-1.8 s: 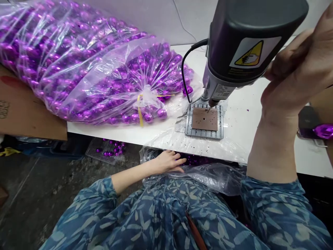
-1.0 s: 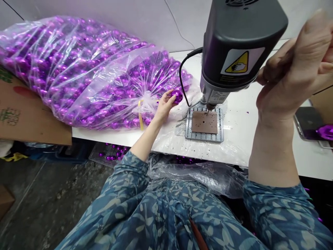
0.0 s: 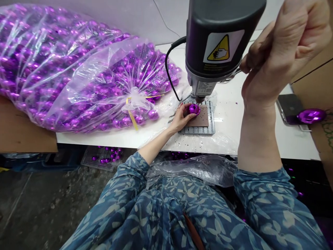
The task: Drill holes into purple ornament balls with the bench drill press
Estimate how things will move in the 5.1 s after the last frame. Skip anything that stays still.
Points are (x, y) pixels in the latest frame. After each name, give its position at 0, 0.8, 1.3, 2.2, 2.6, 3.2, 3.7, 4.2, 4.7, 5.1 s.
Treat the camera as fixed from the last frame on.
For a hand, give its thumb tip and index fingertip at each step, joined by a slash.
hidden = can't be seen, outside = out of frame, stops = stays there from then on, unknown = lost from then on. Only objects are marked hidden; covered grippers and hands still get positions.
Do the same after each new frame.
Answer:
purple ornament ball: (189, 111) (197, 112) (197, 112) (193, 113) (178, 166) hidden hidden hidden hidden hidden
purple ornament ball: hidden hidden hidden hidden hidden hidden (169, 104) (188, 111) (194, 110) (197, 112)
drill press feed lever: (239, 69) (234, 77) (234, 80) (238, 72) (240, 69) (242, 63) (243, 64) (240, 68) stops
right hand: outside/(277, 43) (279, 51)/(266, 84) (261, 83)/(256, 98) outside/(282, 42) outside/(276, 36) outside/(273, 39) outside/(278, 39) outside/(279, 42) outside/(274, 41) outside/(275, 36)

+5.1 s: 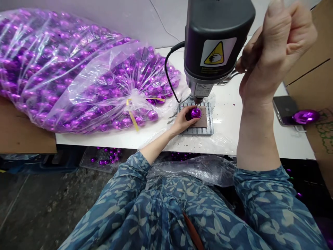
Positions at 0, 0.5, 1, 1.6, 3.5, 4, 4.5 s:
purple ornament ball: hidden hidden hidden hidden (164, 102) (188, 111) (194, 111)
drill press feed lever: (235, 72) (231, 76) (230, 82) (230, 84) (237, 69) (234, 73) (234, 73)
left hand: (200, 118)/(197, 107) (199, 119)/(197, 108) (199, 119)/(196, 108) (199, 119)/(197, 107) (163, 100)/(166, 93) (189, 112)/(186, 106) (195, 117)/(193, 106)
right hand: outside/(266, 42) (276, 47)/(254, 80) (259, 82)/(252, 98) (247, 97)/(240, 105) outside/(270, 45) (283, 5)/(269, 44) (295, 13)/(272, 46)

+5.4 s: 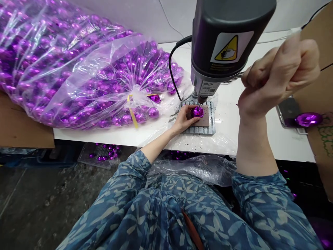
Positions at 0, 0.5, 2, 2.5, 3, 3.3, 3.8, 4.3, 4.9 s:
purple ornament ball: (198, 112) (198, 111) (182, 157) hidden hidden hidden hidden hidden hidden
purple ornament ball: (155, 99) (155, 99) (155, 99) (158, 98) (161, 98) (167, 96) (188, 108) (196, 109) (198, 112)
drill press feed lever: (239, 76) (238, 81) hidden hidden (247, 68) (247, 67) (246, 72) stops
left hand: (201, 118)/(197, 107) (201, 118)/(197, 107) (184, 168)/(187, 158) (162, 99)/(162, 95) (163, 100)/(163, 94) (163, 90)/(165, 91) (189, 110)/(185, 101) (197, 115)/(195, 104) (200, 119)/(198, 107)
right hand: (296, 39)/(269, 72) (270, 84)/(258, 99) unknown

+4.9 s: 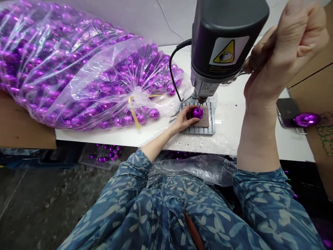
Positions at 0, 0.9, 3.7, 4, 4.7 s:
purple ornament ball: hidden hidden (166, 92) (178, 108) (195, 109)
drill press feed lever: (241, 72) (236, 80) hidden (244, 68) (243, 72)
left hand: (200, 119)/(198, 107) (202, 119)/(198, 108) (165, 91)/(164, 86) (177, 109)/(175, 101) (198, 112)/(193, 105)
right hand: outside/(280, 45) (271, 71)/(261, 95) unknown

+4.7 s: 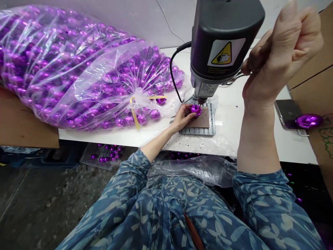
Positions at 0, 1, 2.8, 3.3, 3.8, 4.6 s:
purple ornament ball: (196, 110) (198, 113) (187, 142) hidden hidden hidden
purple ornament ball: (161, 99) (161, 99) (161, 99) (163, 100) (167, 96) (194, 110)
drill press feed lever: (241, 74) (236, 80) (241, 75) (241, 73) (242, 72) (242, 76)
left hand: (198, 113)/(194, 107) (202, 120)/(198, 109) (188, 153)/(192, 140) (167, 99)/(164, 98) (172, 98)/(170, 92) (194, 112)/(191, 106)
right hand: (305, 7)/(279, 45) (277, 61)/(259, 89) outside/(273, 43) unknown

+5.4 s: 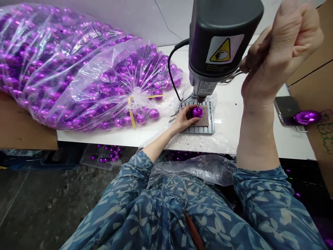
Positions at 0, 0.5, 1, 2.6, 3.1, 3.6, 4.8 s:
purple ornament ball: hidden hidden hidden (155, 94) (158, 89) (169, 106) (196, 110)
drill press feed lever: (239, 72) (233, 78) (233, 81) (243, 69) stops
left hand: (200, 119)/(197, 107) (200, 119)/(197, 107) (200, 119)/(197, 107) (172, 127)/(177, 125) (163, 98)/(165, 89) (169, 105)/(169, 99) (197, 116)/(193, 104)
right hand: (308, 7)/(275, 46) (270, 62)/(262, 89) (250, 88)/(249, 101) outside/(269, 37) unknown

